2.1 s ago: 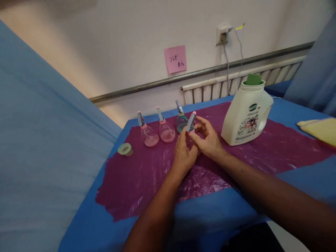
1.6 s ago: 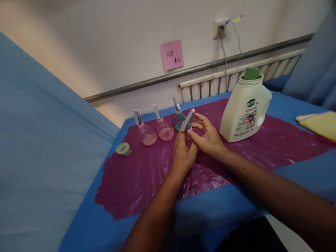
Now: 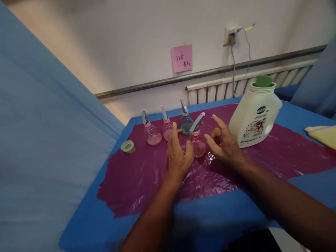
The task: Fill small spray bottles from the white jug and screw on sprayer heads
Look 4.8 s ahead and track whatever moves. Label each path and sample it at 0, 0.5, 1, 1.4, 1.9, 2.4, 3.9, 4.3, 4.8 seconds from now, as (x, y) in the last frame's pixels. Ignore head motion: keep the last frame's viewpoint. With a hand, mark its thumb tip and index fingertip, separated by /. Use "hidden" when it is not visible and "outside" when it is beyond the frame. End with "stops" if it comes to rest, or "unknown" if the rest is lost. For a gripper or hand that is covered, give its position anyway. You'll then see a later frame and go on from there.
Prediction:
left hand: (188, 142)/(174, 123) (190, 155)/(180, 129) (194, 150)/(190, 137) (194, 154)/(197, 161) (191, 155)/(196, 162) (188, 155)/(184, 140) (196, 152)/(183, 134) (197, 152)/(184, 134) (196, 152)/(187, 134)
right hand: (206, 136)/(212, 114) (201, 146)/(204, 123) (201, 148)/(195, 135) (199, 151)/(196, 152) (198, 151)/(194, 152) (198, 152)/(192, 146) (204, 138)/(198, 134) (204, 138)/(199, 135) (203, 139)/(197, 138)

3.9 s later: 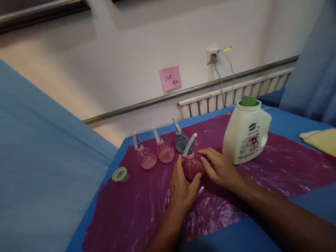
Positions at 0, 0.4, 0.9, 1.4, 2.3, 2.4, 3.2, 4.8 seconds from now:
grey and pink sprayer head: (190, 146) (191, 146) (192, 148) (191, 147) (192, 148) (193, 148) (196, 150) hidden
left hand: (197, 174)/(181, 155) (197, 175)/(182, 155) (197, 174)/(185, 155) (194, 170)/(185, 156) (198, 171)/(187, 156) (200, 173)/(188, 157) (205, 176)/(192, 161) unknown
right hand: (202, 159)/(197, 155) (203, 159)/(197, 156) (202, 160)/(196, 159) (202, 159)/(196, 159) (198, 161)/(194, 159) (199, 162)/(195, 159) (195, 162)/(201, 154) unknown

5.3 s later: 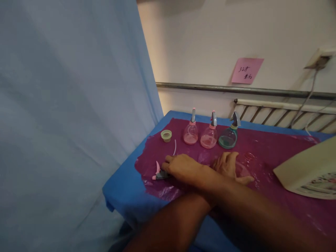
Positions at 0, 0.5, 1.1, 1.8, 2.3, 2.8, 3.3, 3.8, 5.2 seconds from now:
clear pink spray bottle body: (245, 166) (237, 164) (234, 158) (237, 158) (239, 154) (231, 145) (225, 149) (231, 149) (228, 149)
grey and pink sprayer head: (162, 174) (171, 167) stops
white jug with green spout: (311, 172) (311, 172) (309, 156) (308, 154) (303, 157) (295, 156) (299, 149) (285, 156) (280, 159)
left hand: (254, 183)/(239, 153) (244, 169)/(235, 148) (241, 167)/(229, 144) (245, 168)/(231, 144) (246, 161)/(233, 135) (238, 157)/(225, 130) (230, 162)/(219, 136) (235, 163)/(228, 136) (223, 162)/(235, 138)
right hand: (167, 168)/(167, 173) (258, 158)/(254, 151) outside outside outside outside outside (311, 142)/(317, 143) (308, 144)/(305, 144)

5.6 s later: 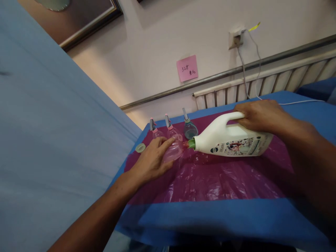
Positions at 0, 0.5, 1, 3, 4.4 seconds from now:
clear pink spray bottle body: (174, 150) (175, 150) (175, 150) (176, 148) (181, 146)
left hand: (170, 161)/(176, 139) (168, 160)/(177, 139) (168, 160)/(179, 139) (167, 158)/(180, 140) (168, 150)/(185, 138)
right hand: (238, 119)/(238, 119) (236, 120)/(239, 120) (236, 119)/(238, 120) (229, 120)/(236, 119) (228, 121)/(233, 120)

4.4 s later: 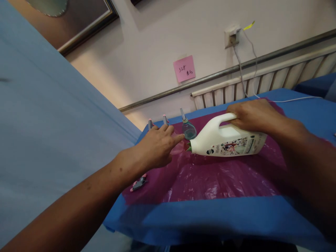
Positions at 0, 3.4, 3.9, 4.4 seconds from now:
clear pink spray bottle body: (178, 147) (196, 154) (196, 153) (200, 153)
white jug with green spout: (228, 138) (262, 137) stops
left hand: (166, 151)/(182, 139) (199, 164)/(191, 145) (201, 164)/(191, 145) (206, 166)/(194, 145)

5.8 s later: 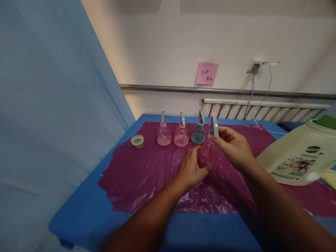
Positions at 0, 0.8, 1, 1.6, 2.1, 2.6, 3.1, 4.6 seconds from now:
grey and pink sprayer head: (214, 127) (214, 135) (214, 136) (210, 138) stops
right hand: (209, 137)/(211, 130) (212, 144)/(210, 138) (212, 145)/(210, 141) (210, 146)/(207, 142) (205, 148)/(213, 142) (206, 147)/(215, 143) (212, 146)/(217, 130) (207, 147)/(216, 129)

